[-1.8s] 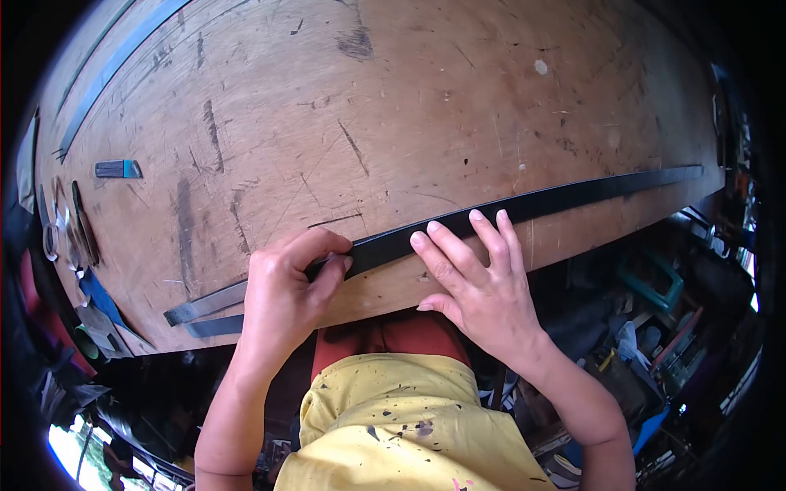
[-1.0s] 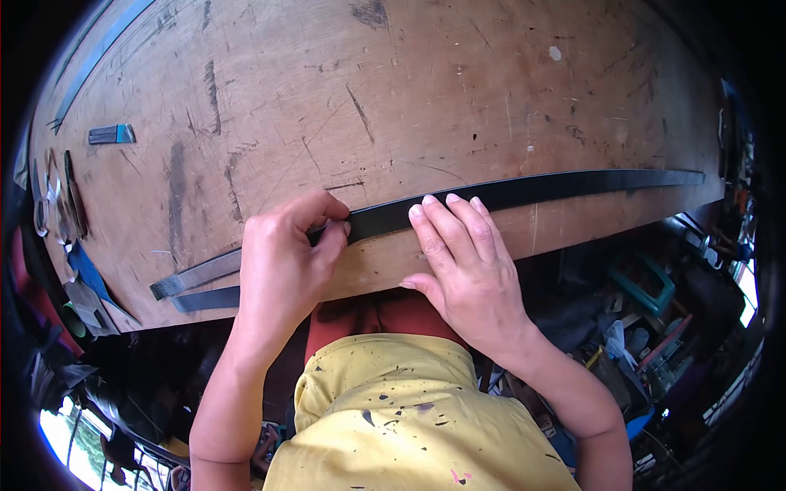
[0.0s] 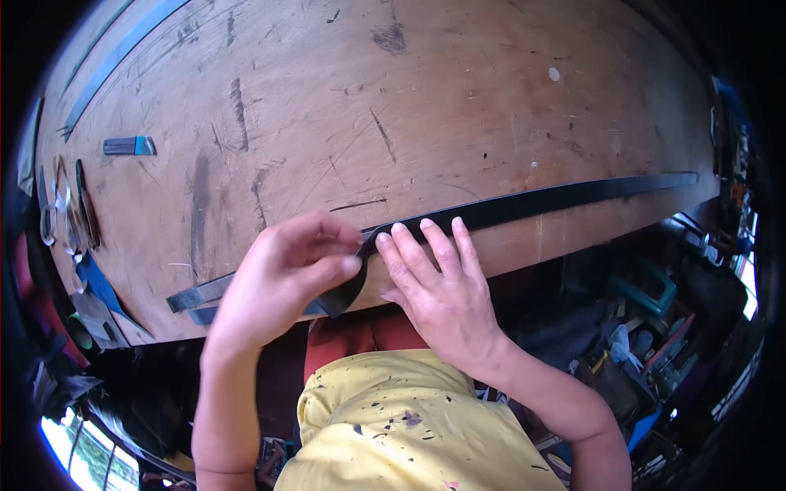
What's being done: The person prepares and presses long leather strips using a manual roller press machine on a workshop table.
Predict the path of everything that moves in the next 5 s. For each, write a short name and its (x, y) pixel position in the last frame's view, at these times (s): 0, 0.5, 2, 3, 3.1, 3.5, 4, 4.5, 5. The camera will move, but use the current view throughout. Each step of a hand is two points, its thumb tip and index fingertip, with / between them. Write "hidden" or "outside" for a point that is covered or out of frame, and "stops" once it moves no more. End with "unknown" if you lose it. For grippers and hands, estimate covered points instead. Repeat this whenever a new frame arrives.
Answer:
long black layered leather strip: (476, 215) (447, 223) (429, 228) (428, 228) (429, 227) (424, 229) (406, 240) (402, 240) (359, 251)
left hand: (349, 265)/(350, 247) (268, 274)/(267, 264) (267, 273)/(266, 263) (267, 271)/(265, 261) (268, 271)/(266, 262) (270, 271)/(267, 265) (213, 322)/(212, 295) (203, 302)/(203, 292) (207, 293)/(207, 287)
right hand: (395, 295)/(387, 241) (377, 301)/(379, 244) (348, 305)/(350, 251) (319, 254)/(351, 250) (318, 255)/(347, 252) (312, 260)/(324, 260) (295, 266)/(293, 267) (294, 271)/(296, 269) (274, 271)/(291, 268)

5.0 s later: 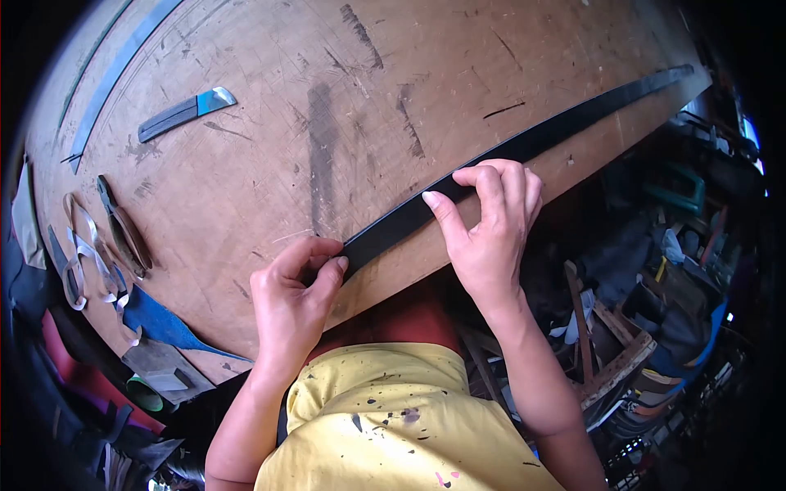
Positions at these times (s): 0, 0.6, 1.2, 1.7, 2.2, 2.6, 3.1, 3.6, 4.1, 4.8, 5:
long black layered leather strip: (534, 141) (529, 142) (525, 144) (528, 142) (514, 146) (510, 147) (517, 141) (513, 144) (508, 145) stops
left hand: (338, 260)/(336, 253) (336, 261)/(331, 259) (337, 259)/(329, 263) (336, 287)/(312, 279) (287, 342)/(273, 319) (274, 336)/(262, 326) (268, 327)/(261, 321) (267, 320)/(261, 314) stops
right hand: (434, 197)/(461, 183) (425, 206)/(430, 200) (388, 249)/(377, 236) (379, 273)/(364, 248) (378, 269)/(360, 250) (377, 269)/(359, 250) (366, 269)/(356, 250) (346, 262)/(354, 250) (337, 268)/(347, 261) (325, 274)/(338, 269) (323, 279)/(333, 272)

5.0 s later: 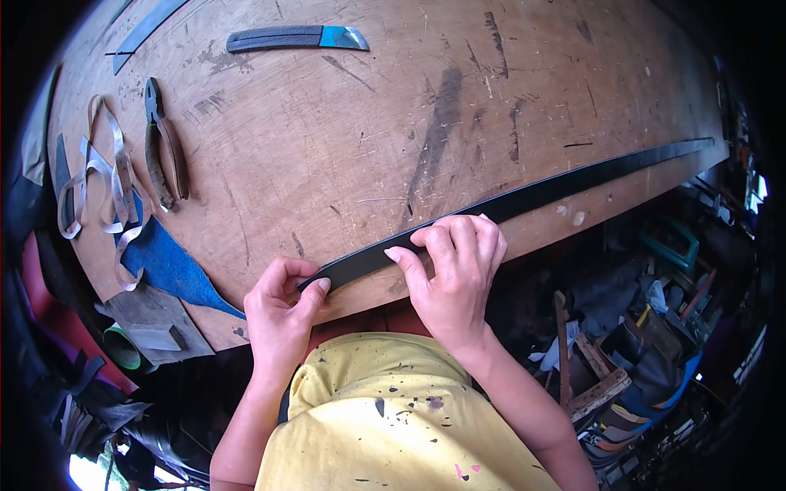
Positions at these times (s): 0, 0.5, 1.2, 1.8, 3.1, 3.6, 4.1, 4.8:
long black layered leather strip: (592, 176) (595, 172) (588, 172) (590, 177) (609, 189) (610, 177) (624, 168) (654, 154)
left hand: (324, 283)/(317, 276) (323, 284)/(315, 278) (323, 285)/(314, 278) (307, 291)/(297, 287) (410, 289)/(356, 251) (442, 174)/(364, 138) (436, 174)/(356, 138) (561, 127)/(532, 78)
right hand: (401, 251)/(420, 245) (397, 252)/(413, 248) (387, 288)/(369, 264) (375, 302)/(356, 265) (481, 288)/(510, 209) (499, 263)/(524, 188) (651, 182)/(669, 147) (679, 176)/(683, 142)

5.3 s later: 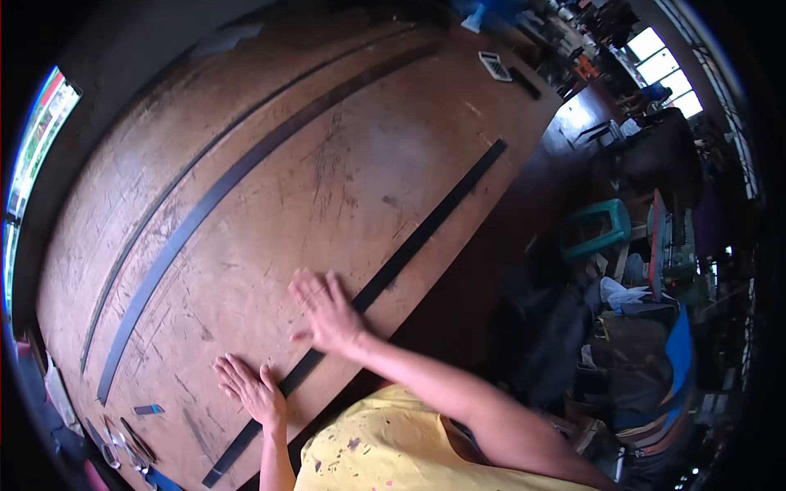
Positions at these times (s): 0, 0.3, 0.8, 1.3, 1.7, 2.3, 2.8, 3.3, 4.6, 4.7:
long black layered leather strip: (317, 355) (341, 324) (354, 311) (412, 248) (427, 233) (393, 276) (326, 349) (293, 379) (241, 422) (245, 418)
knife with teal band: (149, 410) (149, 410) (149, 410) (149, 410) (149, 410) (149, 410) (149, 410) (149, 410) (152, 432) (152, 444)
left hand: (261, 367)/(225, 356) (261, 367)/(226, 356) (260, 355)/(226, 352) (266, 350)/(232, 348) (270, 348)/(234, 347) (252, 407)/(227, 415) (270, 426)/(240, 420) (241, 454)/(236, 451) (161, 443)/(155, 447) (160, 453)/(154, 455)
right hand: (290, 337)/(295, 279) (368, 244)/(382, 191) (352, 272)/(354, 218) (443, 165)/(452, 131) (475, 131)/(484, 107) (435, 248)/(424, 206) (477, 180)/(468, 155) (456, 196)/(453, 192) (218, 477)/(207, 473) (218, 477)/(207, 473)

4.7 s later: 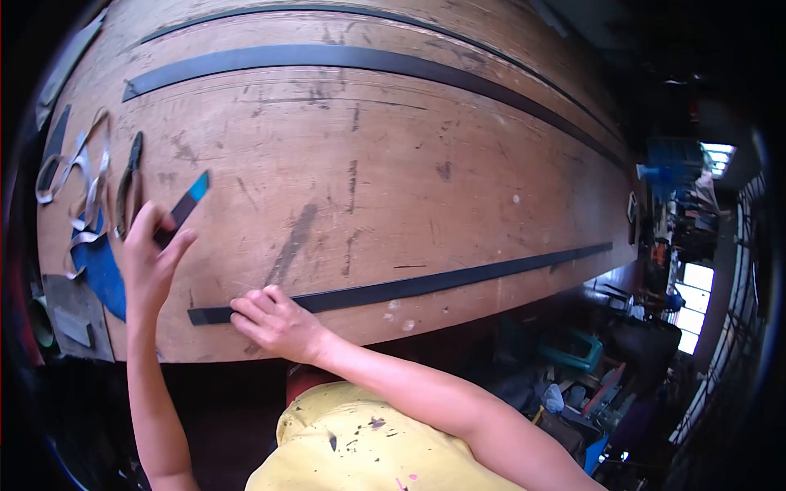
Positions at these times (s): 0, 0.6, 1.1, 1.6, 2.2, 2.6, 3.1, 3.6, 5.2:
long black layered leather strip: (432, 282) (406, 290) (361, 302) (354, 298) (357, 301) (363, 308) (384, 327) (414, 318) (141, 463)
knife with teal band: (184, 206) (152, 330) (208, 366) (210, 368) (206, 357) (211, 367) (173, 356) (198, 243) hidden
left hand: (180, 231)/(166, 227) (158, 315)/(154, 302) (211, 358)/(197, 343) (216, 357)/(202, 340) (207, 343)/(197, 329) (212, 358)/(202, 345) (164, 344)/(158, 338) (185, 318)/(170, 322) (91, 463)/(88, 435)
right hand: (252, 331)/(239, 316) (252, 331)/(233, 314) (243, 341)/(217, 317) (243, 342)/(218, 318) (241, 343)/(217, 322) (242, 341)/(216, 319) (270, 333)/(249, 301) (318, 335)/(306, 308) (104, 440)/(117, 436)

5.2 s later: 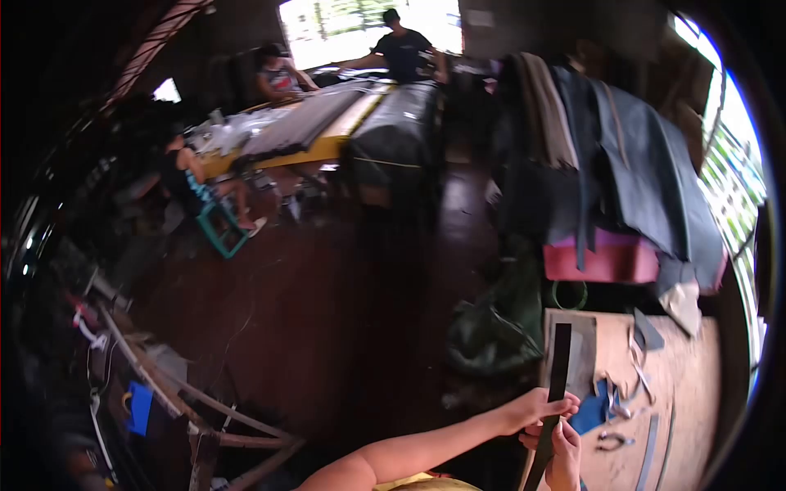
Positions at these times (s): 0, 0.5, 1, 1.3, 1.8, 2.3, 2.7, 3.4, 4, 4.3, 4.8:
long black layered leather strip: (542, 457) (288, 385) (167, 298) (148, 294) (173, 272) (138, 243) (118, 223) (88, 248) (72, 282) (69, 296) (62, 321)

